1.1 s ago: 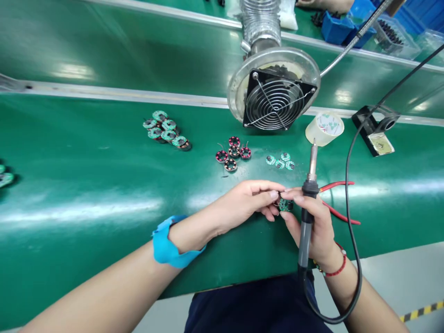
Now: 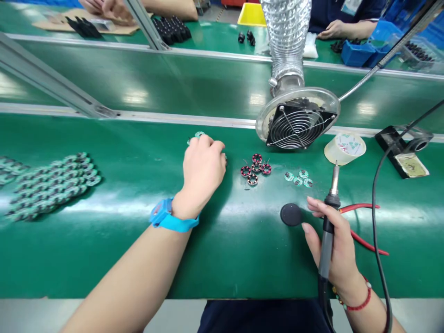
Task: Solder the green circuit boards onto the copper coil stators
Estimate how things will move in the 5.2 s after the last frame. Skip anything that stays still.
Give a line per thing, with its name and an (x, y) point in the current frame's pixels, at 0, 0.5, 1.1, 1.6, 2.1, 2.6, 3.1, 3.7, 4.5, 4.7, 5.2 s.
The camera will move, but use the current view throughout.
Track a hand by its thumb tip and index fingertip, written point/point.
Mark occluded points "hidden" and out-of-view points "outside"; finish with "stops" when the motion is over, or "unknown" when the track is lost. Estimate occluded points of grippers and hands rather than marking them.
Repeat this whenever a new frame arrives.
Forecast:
soldering iron: (330, 224) (329, 226) (319, 220) (316, 222) (310, 226) (305, 221) (326, 214) (341, 221) (339, 218) (330, 216) (307, 219)
coil stator with green board attached: (251, 181) (221, 160) stops
red copper coil stator: (246, 171) (245, 170) (302, 214) (302, 218) (298, 223) (291, 213) (295, 214) (295, 214) (292, 213) (292, 213) (283, 211)
green ring circuit board: (289, 177) (289, 177) (289, 177) (289, 177) (289, 177) (289, 177) (290, 177) (306, 202) (318, 215) (310, 214) (290, 216)
left hand: (227, 154)/(230, 158) (246, 174)/(248, 168) (306, 224)/(297, 217) (296, 217)/(284, 228) (293, 216)/(284, 226) (276, 186)/(270, 195) (287, 179)/(288, 178) (313, 202)/(304, 200) (290, 216)/(294, 212) (290, 216)/(292, 214) (272, 215)/(289, 207)
right hand: (305, 226)/(315, 204) (308, 226)/(314, 206) (300, 223)/(306, 204) (297, 227)/(304, 205) (295, 231)/(293, 210) (296, 220)/(290, 203) (313, 216)/(309, 197) (310, 223)/(332, 201) (312, 221)/(330, 198) (308, 222)/(320, 198) (291, 225)/(295, 199)

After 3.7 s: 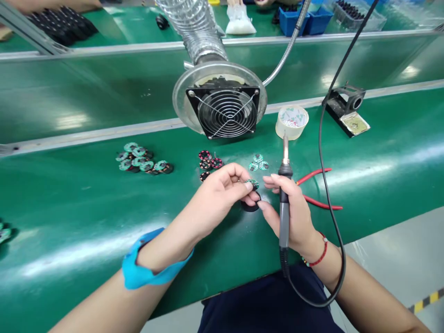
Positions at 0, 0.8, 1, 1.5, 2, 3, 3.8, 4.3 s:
soldering iron: (284, 192) (285, 190) (278, 191) (259, 200) (260, 196) (262, 202) (286, 220) hidden
red copper coil stator: (250, 199) (252, 198) (253, 198) (241, 199) (243, 204) (243, 202) stops
green ring circuit board: (251, 184) (266, 193) (260, 194) (242, 203) (248, 199) stops
left hand: (257, 183)/(250, 183) (251, 202)/(256, 196) (252, 202)/(254, 199) (233, 206)/(247, 193) (239, 197)/(243, 202) stops
right hand: (261, 203)/(269, 176) (267, 200)/(270, 173) (264, 202)/(262, 177) (250, 210)/(240, 185) (251, 205)/(240, 182) (255, 202)/(239, 189) (272, 226)/(263, 208) unknown

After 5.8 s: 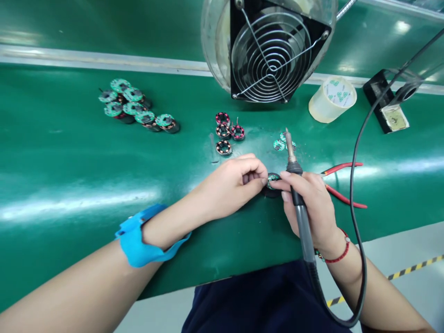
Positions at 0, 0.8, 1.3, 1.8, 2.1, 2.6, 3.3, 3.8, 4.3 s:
soldering iron: (299, 198) (324, 207) (344, 214) (305, 196) (290, 189) (293, 181) (290, 190) (288, 187) (297, 200)
left hand: (263, 179)/(265, 186) (262, 179)/(262, 186) (260, 178)/(261, 186) (261, 178)/(261, 186) (260, 178)/(261, 186) (259, 187)/(258, 192) (263, 183)/(263, 192) (262, 182)/(263, 192) (268, 182)/(269, 190)

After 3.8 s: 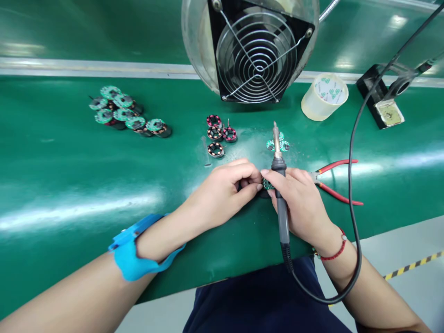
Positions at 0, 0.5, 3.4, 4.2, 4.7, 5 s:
soldering iron: (281, 187) (289, 200) (325, 202) (298, 189) (306, 184) (309, 192)
green ring circuit board: (267, 183) (268, 176) (270, 181) (278, 185) (283, 181) (282, 190)
left hand: (255, 183)/(256, 193) (261, 182)/(262, 190) (256, 183)/(256, 196) (266, 189)/(272, 178) (267, 184)/(270, 181) (277, 186)/(286, 175)
right hand: (271, 190)/(258, 174) (276, 198)/(261, 180) (305, 200)/(306, 170) (275, 193)/(277, 169) (280, 191)/(288, 170) (282, 200)/(288, 183)

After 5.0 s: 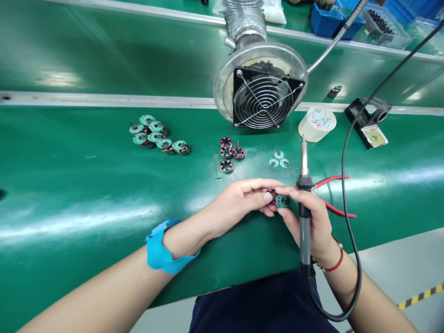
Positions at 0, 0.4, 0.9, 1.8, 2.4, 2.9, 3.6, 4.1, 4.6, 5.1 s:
soldering iron: (305, 202) (295, 203) (293, 206) (306, 189) (313, 190) (300, 196) (304, 195) (303, 193) (299, 189) (313, 185)
red copper coil stator: (273, 197) (273, 202) (268, 195) (178, 116) stops
green ring circuit board: (282, 201) (275, 202) (267, 190) (175, 112) stops
copper coil stator: (227, 166) (227, 166) (227, 166) (227, 166) (227, 166) (234, 174) (282, 198) (282, 193) (278, 193) (271, 197)
left hand: (278, 197)/(285, 188) (278, 196)/(292, 194) (268, 190)/(269, 180) (202, 168)/(204, 160) (215, 175)/(219, 168) (235, 179)/(238, 171) (278, 197)/(264, 209) (261, 183)/(256, 198) (246, 171)/(241, 181) (273, 172)/(275, 166)
right hand: (282, 209)/(287, 194) (275, 209)/(271, 196) (274, 211)/(272, 192) (291, 192)/(294, 175) (301, 187)/(300, 176) (286, 198)/(282, 183) (277, 208)/(285, 180) (278, 200)/(282, 180) (276, 200)/(274, 185) (296, 188)/(299, 168)

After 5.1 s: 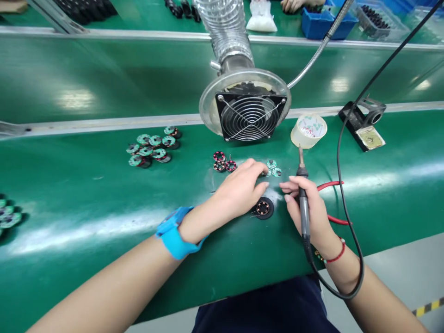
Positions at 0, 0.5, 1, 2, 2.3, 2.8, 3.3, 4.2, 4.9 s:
soldering iron: (303, 194) (306, 195) (303, 196) (300, 194) (301, 195) (274, 200) (278, 192) (275, 195) (310, 224)
copper coil stator: (263, 207) (263, 207) (263, 207) (264, 208) (263, 206) (252, 201) (255, 201) (256, 200) (260, 200)
green ring circuit board: (267, 172) (257, 171) (265, 183) (277, 196) (277, 197) (252, 206) (259, 198) stops
left hand: (266, 183)/(268, 176) (259, 174)/(260, 169) (270, 183)/(268, 182) (261, 214)/(268, 207) (262, 208)/(266, 203) (242, 204)/(255, 190) (250, 194)/(254, 200) (255, 193)/(256, 198) (250, 195)/(251, 201)
right hand: (288, 198)/(288, 179) (291, 197)/(289, 179) (286, 200)/(286, 180) (279, 202)/(286, 175) (278, 204)/(285, 178) (259, 213)/(256, 187) (263, 205)/(260, 180) (263, 199)/(252, 187) (291, 226)/(287, 205)

